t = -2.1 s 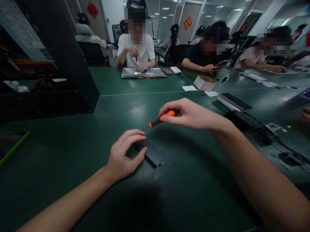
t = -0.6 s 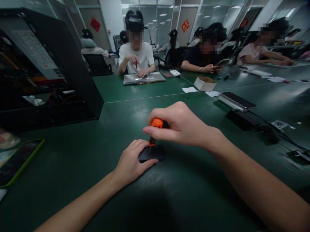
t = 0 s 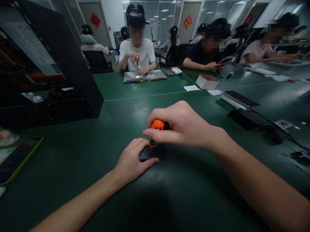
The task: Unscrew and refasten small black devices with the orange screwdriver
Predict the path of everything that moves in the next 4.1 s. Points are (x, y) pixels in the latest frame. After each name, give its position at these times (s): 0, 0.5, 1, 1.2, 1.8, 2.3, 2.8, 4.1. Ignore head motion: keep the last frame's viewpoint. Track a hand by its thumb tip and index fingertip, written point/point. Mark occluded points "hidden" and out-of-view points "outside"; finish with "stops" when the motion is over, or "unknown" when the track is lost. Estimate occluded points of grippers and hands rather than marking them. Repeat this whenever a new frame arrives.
orange and black screwdriver: (154, 140) (153, 140) (154, 143) (157, 140) (158, 140) (156, 147) (157, 145) (171, 130)
right hand: (143, 135)/(152, 132) (143, 134)/(153, 133) (150, 139)/(151, 139) (158, 141)/(158, 142) (160, 137)/(147, 132) (155, 145)/(140, 156) (157, 144)/(142, 150) (167, 126)/(172, 130)

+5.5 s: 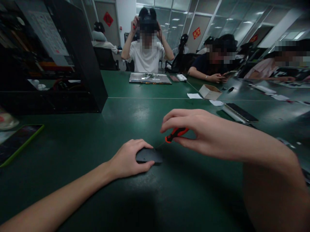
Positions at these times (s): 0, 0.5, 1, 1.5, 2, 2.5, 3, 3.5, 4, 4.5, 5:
orange and black screwdriver: (171, 137) (171, 140) (186, 147) (184, 147) (186, 146) (182, 144) (178, 142) (183, 156) (180, 158) (180, 162) (170, 163)
left hand: (153, 162)/(154, 150) (158, 167)/(158, 152) (156, 167)/(157, 153) (156, 168)/(157, 153) (155, 167)/(156, 152) (156, 167)/(157, 153) (157, 170)/(156, 155) (156, 169)/(156, 155) (157, 170)/(156, 154) (158, 168)/(156, 154) (158, 168)/(155, 153)
right hand: (174, 138)/(161, 135) (173, 142)/(169, 145) (191, 150)/(188, 158) (190, 150)/(186, 158) (191, 150)/(186, 158) (180, 154)/(178, 155) (177, 152)/(173, 152) (181, 162)/(178, 165) (180, 162)/(176, 161) (179, 162)/(182, 161) (169, 164)/(171, 165)

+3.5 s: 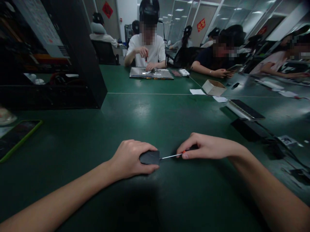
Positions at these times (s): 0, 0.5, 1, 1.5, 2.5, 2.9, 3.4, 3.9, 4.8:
orange and black screwdriver: (185, 153) (182, 155) (181, 158) (170, 160) (169, 159) (171, 153) (167, 152) (170, 149) (171, 155)
black device body with green circuit board: (148, 159) (148, 157) (148, 158) (148, 157) (146, 153) (146, 154) (145, 153) (145, 143) (151, 147)
flat black device cover: (148, 157) (148, 155) (148, 155) (148, 154) (146, 151) (146, 151) (145, 150) (145, 139) (151, 143)
left hand: (156, 166)/(157, 152) (158, 167)/(157, 150) (158, 165)/(156, 150) (159, 165)/(156, 150) (157, 159)/(154, 144) (157, 160)/(154, 146) (151, 160)/(153, 142) (148, 147)/(148, 134) (152, 155)/(153, 138)
right hand: (183, 159)/(179, 162) (181, 159)/(177, 157) (180, 159)/(183, 158) (170, 161)/(171, 162) (171, 165)/(167, 158) (171, 157)/(168, 155) (166, 155)/(163, 155) (169, 152)/(167, 151) (172, 155)/(174, 155)

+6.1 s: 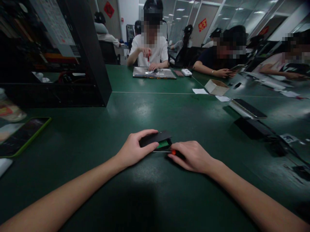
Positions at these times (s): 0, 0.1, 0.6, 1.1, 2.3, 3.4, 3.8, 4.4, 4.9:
orange and black screwdriver: (176, 153) (179, 151) (174, 138) (172, 140) stops
black device body with green circuit board: (158, 143) (156, 144) (156, 144) (155, 145) (274, 153) (282, 156) stops
flat black device cover: (155, 137) (151, 132) (140, 133) (140, 135) (140, 131) (152, 144) (191, 135) (272, 144) (270, 146)
left hand: (157, 143)/(158, 132) (153, 134)/(155, 130) (142, 126)/(138, 128) (140, 130)/(138, 132) (142, 126)/(140, 122) (154, 146)/(156, 146) (153, 140)/(155, 132) (154, 141)/(156, 140) (154, 142)/(156, 143)
right hand: (171, 156)/(171, 153) (173, 153)/(174, 150) (176, 140)/(172, 137) (165, 150)/(161, 134) (264, 152)/(278, 157) (155, 142)/(153, 147) (195, 140)/(186, 132) (273, 147)/(270, 141) (273, 146)/(268, 145)

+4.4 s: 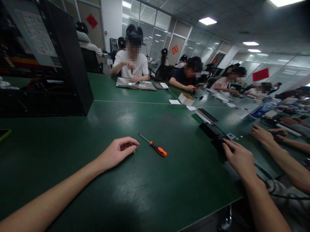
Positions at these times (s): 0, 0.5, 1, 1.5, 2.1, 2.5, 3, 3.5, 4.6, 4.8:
small black rectangular device: (210, 131) (210, 131) (210, 131) (210, 131) (210, 131) (209, 131) (209, 131) (208, 130) (138, 150) (137, 150)
left hand: (137, 148)/(139, 147) (137, 148)/(139, 149) (137, 148)/(139, 149) (137, 149)/(139, 150) (137, 151)/(139, 153) (137, 151)/(139, 152) (136, 151)/(139, 153) (135, 151)/(138, 154) (136, 152)/(139, 145) (137, 153)/(139, 146)
right hand: (223, 145)/(222, 140) (223, 143)/(221, 143) (228, 126)/(225, 134) (220, 129)/(216, 136) (220, 129)/(214, 135) (215, 132)/(211, 136) (210, 137)/(207, 136) (208, 131)/(211, 131) (143, 160)/(148, 157) (146, 158)/(150, 155)

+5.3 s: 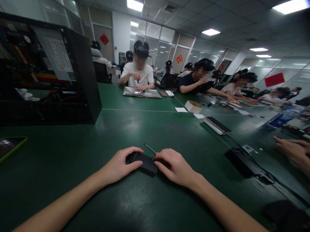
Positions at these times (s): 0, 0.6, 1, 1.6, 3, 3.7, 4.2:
orange and black screwdriver: (156, 153) (156, 153) (156, 153) (156, 153) (168, 144) (175, 175) (174, 177)
left hand: (142, 163)/(144, 153) (145, 170)/(142, 146) (148, 175)/(142, 146) (149, 177)/(144, 147) (150, 178)/(149, 149) (148, 174)/(148, 149) (148, 175)/(148, 149)
right hand: (156, 163)/(155, 162) (150, 172)/(146, 166) (152, 171)/(147, 165) (153, 168)/(145, 163) (175, 146)/(174, 141) (191, 186)/(190, 189) (192, 188)/(192, 192)

